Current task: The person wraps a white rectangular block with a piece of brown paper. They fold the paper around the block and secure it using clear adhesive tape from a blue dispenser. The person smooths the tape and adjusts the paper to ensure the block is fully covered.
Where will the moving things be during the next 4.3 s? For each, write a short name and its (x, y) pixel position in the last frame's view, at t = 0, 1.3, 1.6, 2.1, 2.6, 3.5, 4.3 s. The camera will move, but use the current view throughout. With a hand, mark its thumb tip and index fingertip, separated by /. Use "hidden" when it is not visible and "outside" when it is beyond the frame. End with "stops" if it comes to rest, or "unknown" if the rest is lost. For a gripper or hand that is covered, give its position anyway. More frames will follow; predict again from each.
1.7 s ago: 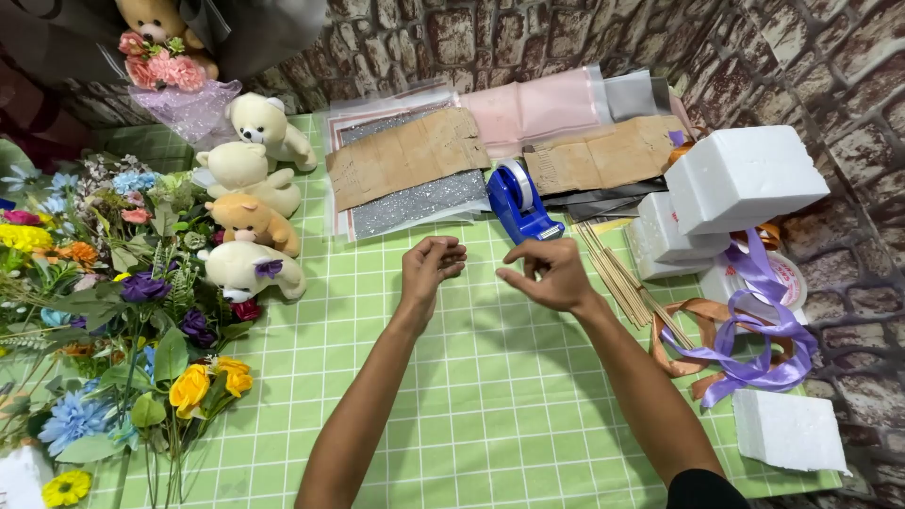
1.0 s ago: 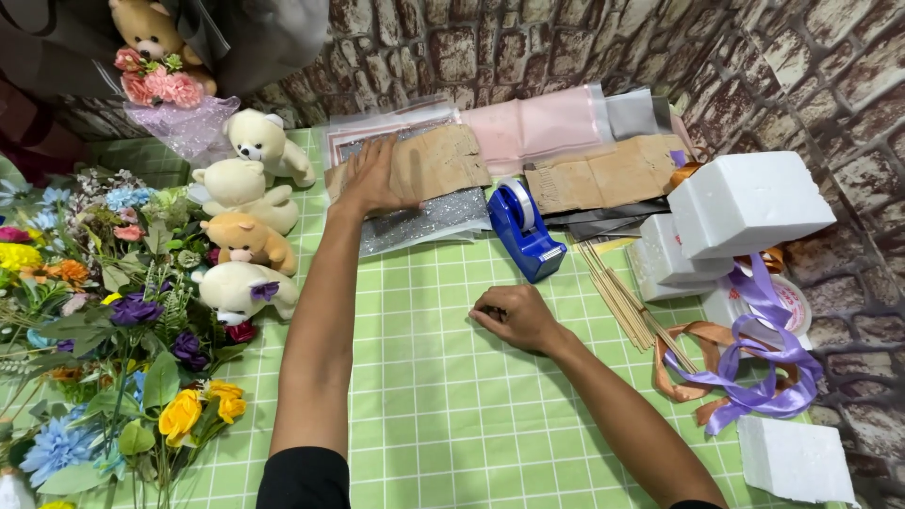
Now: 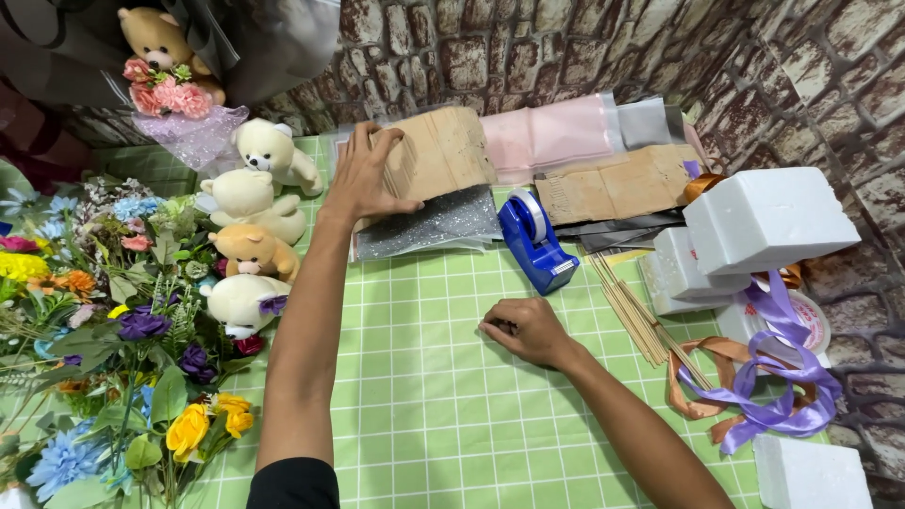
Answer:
brown cardboard sheet with blue print: (421, 160) (483, 349) (489, 353) (490, 354) (487, 354) (478, 367) (481, 379)
white foam block: (782, 216) (782, 216) (782, 216) (779, 215) (797, 216) (544, 300) (492, 313)
left hand: (416, 212)/(400, 140) (479, 411)/(467, 330) (490, 410)/(475, 337) (489, 412)/(476, 337) (489, 413)/(475, 339) (473, 420)/(469, 341) (487, 348)/(468, 297)
right hand: (482, 324)/(484, 326) (701, 250)/(727, 235) (773, 233)/(861, 197) (737, 228)/(823, 210) (753, 234)/(865, 221) (561, 324)/(592, 258) (511, 347)/(528, 255)

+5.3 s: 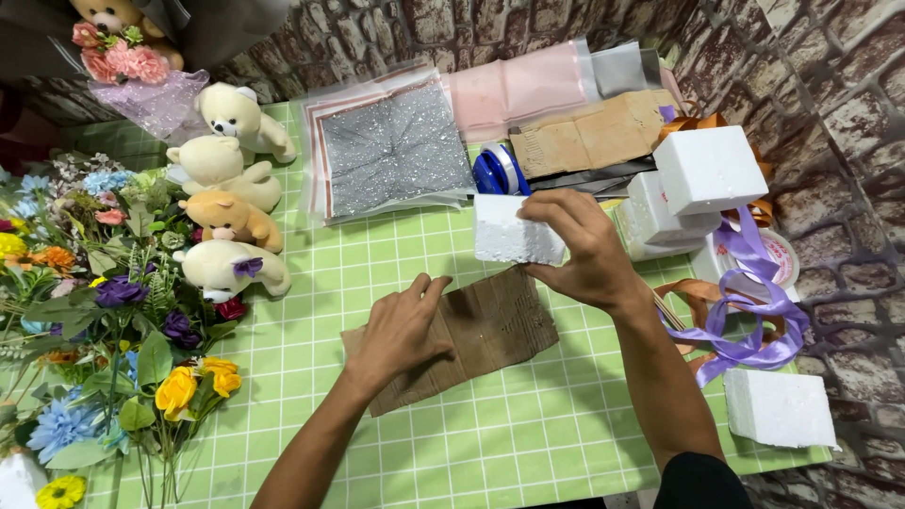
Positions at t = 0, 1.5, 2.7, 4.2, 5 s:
brown cardboard sheet with blue print: (455, 339) (405, 283) (464, 326) (406, 295) (429, 299)
white foam block: (516, 230) (494, 269) (538, 268) (448, 278) (452, 278)
left hand: (455, 358)/(448, 281) (344, 243)/(374, 265) (516, 275)/(502, 223) (418, 293)/(408, 260) (432, 278)/(417, 256)
right hand: (527, 258)/(519, 215) (504, 265)/(500, 212) (547, 294)/(538, 241) (457, 267)/(459, 239) (453, 276)/(457, 237)

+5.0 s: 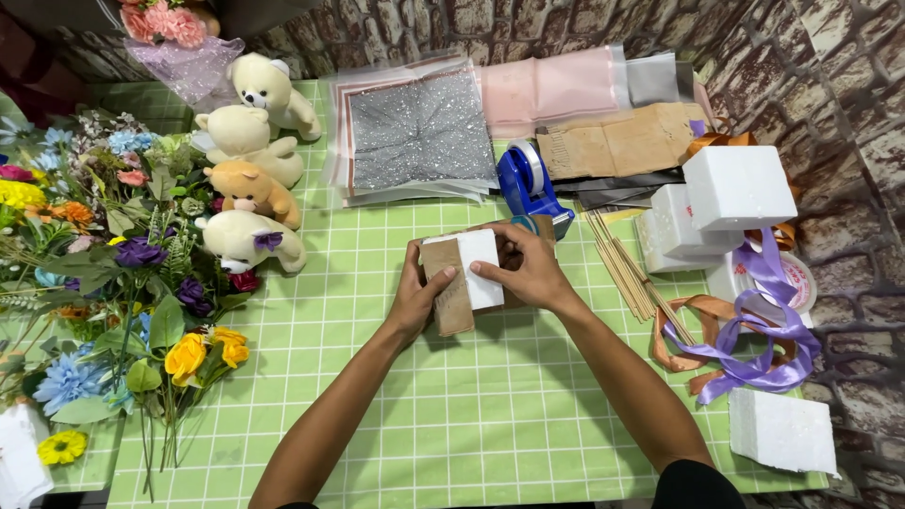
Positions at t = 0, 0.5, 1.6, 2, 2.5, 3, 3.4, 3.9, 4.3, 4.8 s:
brown cardboard sheet with blue print: (448, 287) (451, 287) (453, 292) (452, 292) (453, 294) (450, 292) (449, 293) (449, 298) (440, 288) (514, 277)
white foam block: (472, 269) (475, 265) (476, 263) (475, 264) (473, 265) (464, 262) (464, 262) (464, 265) (448, 260) (457, 273)
left hand: (452, 267)/(438, 244) (459, 271)/(438, 227) (468, 280)/(449, 232) (466, 280)/(446, 239) (469, 286)/(440, 231) (476, 294)/(441, 246) (474, 292)/(441, 245) (475, 293)/(448, 251) (461, 284)/(433, 246) (450, 279)/(443, 250)
right hand: (473, 267)/(480, 229) (487, 270)/(492, 222) (487, 273)/(490, 220) (491, 273)/(491, 220) (490, 275)/(491, 223) (489, 280)/(491, 235) (491, 279)/(490, 229) (493, 278)/(490, 237) (499, 284)/(495, 225) (542, 268)/(497, 219)

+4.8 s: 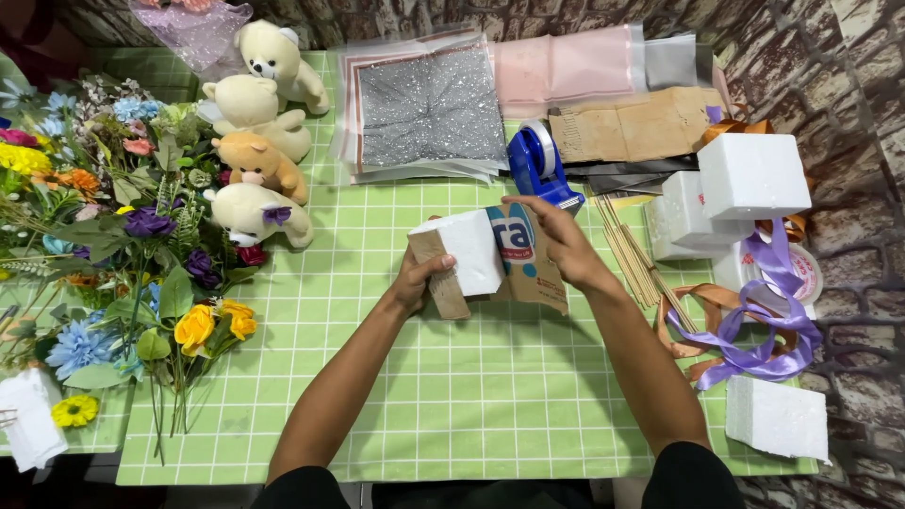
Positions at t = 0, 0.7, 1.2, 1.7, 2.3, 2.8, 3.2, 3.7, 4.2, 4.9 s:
brown cardboard sheet with blue print: (520, 257) (476, 262) (476, 265) (467, 261) (468, 261) (469, 254) (478, 257) (494, 261) (482, 257) (489, 261)
white foam block: (464, 252) (469, 243) (470, 244) (462, 244) (462, 245) (460, 230) (460, 237) (471, 244) (470, 253) (476, 257)
left hand: (457, 257)/(450, 228) (474, 245)/(454, 212) (477, 243)/(457, 213) (467, 236)/(448, 212) (467, 238)/(448, 213) (471, 247)/(443, 219) (489, 255)/(443, 237) (504, 263)/(454, 245) (490, 275)/(486, 203) (481, 275)/(472, 221)
right hand: (549, 249)/(506, 198) (494, 240)/(481, 210) (481, 250)/(480, 224) (491, 293)/(490, 205) (481, 280)/(491, 207) (482, 270)/(492, 198) (460, 292)/(491, 194) (463, 274)/(501, 204) (510, 303)/(475, 219) (488, 305)/(473, 228)

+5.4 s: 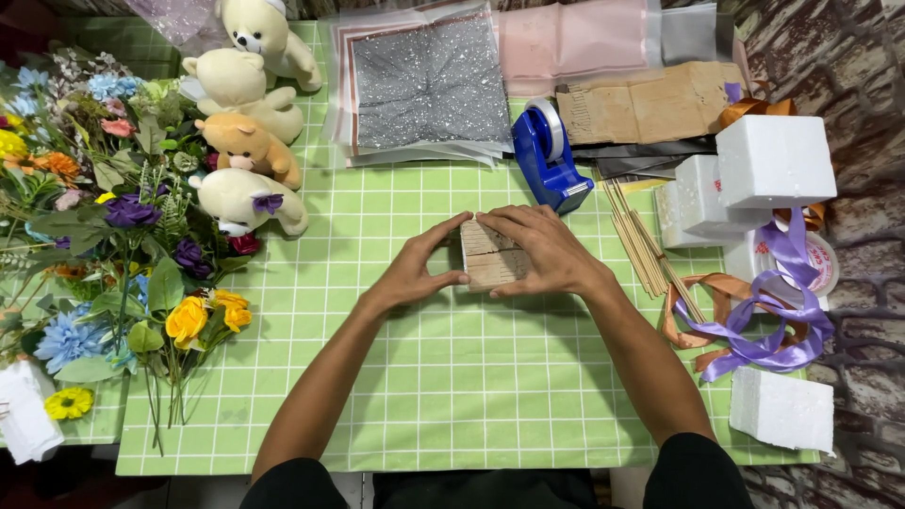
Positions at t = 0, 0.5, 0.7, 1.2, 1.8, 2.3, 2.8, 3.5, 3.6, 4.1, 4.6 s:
brown cardboard sheet with blue print: (493, 256) (494, 258) (494, 258) (498, 259) (499, 257) (498, 256) (499, 257) (511, 256) (512, 256) (504, 251) (482, 251)
strip of clear tape: hidden hidden hidden hidden hidden hidden hidden hidden hidden (592, 201) (488, 241)
left hand: (474, 281)/(470, 214) (473, 289)/(469, 219) (473, 294)/(472, 221) (490, 282)/(485, 221) (488, 280)/(481, 231) (492, 276)/(484, 230) (494, 273)/(488, 228) (491, 272)/(488, 228) (490, 273)/(487, 228) (487, 270)/(473, 229) (488, 270)/(473, 228)
right hand: (494, 299)/(479, 221) (494, 303)/(478, 225) (493, 301)/(480, 225) (494, 304)/(486, 234) (501, 297)/(493, 231) (500, 296)/(495, 242) (503, 290)/(495, 234) (580, 164)/(569, 181) (585, 170)/(575, 186) (589, 207)/(592, 226) (490, 257)/(478, 215)

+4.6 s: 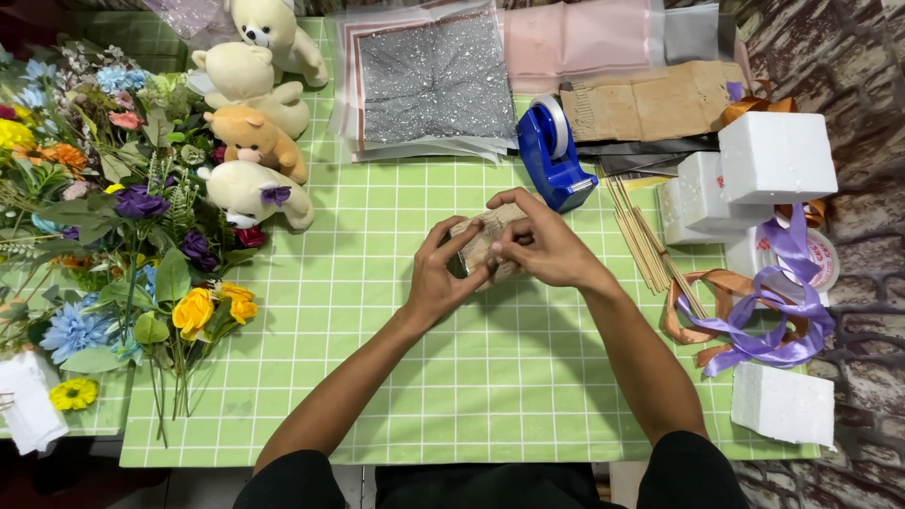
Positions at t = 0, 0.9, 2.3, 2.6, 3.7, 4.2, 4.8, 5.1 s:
brown cardboard sheet with blue print: (488, 243) (488, 241) (508, 238) (509, 239) (512, 246) (514, 246) stops
white foam block: (481, 247) (480, 247) (489, 245) (492, 246) (498, 248) stops
left hand: (494, 262)/(479, 221) (492, 263)/(479, 219) (494, 264)/(481, 221) (495, 263)/(480, 219) (495, 267)/(515, 229) (513, 258)/(510, 235) stops
right hand: (496, 249)/(484, 207) (493, 245)/(503, 234) (522, 280)/(515, 283) (526, 266)/(522, 247) (515, 282)/(515, 238) (517, 284)/(517, 240) (591, 151)/(581, 163) (582, 149)/(573, 164)

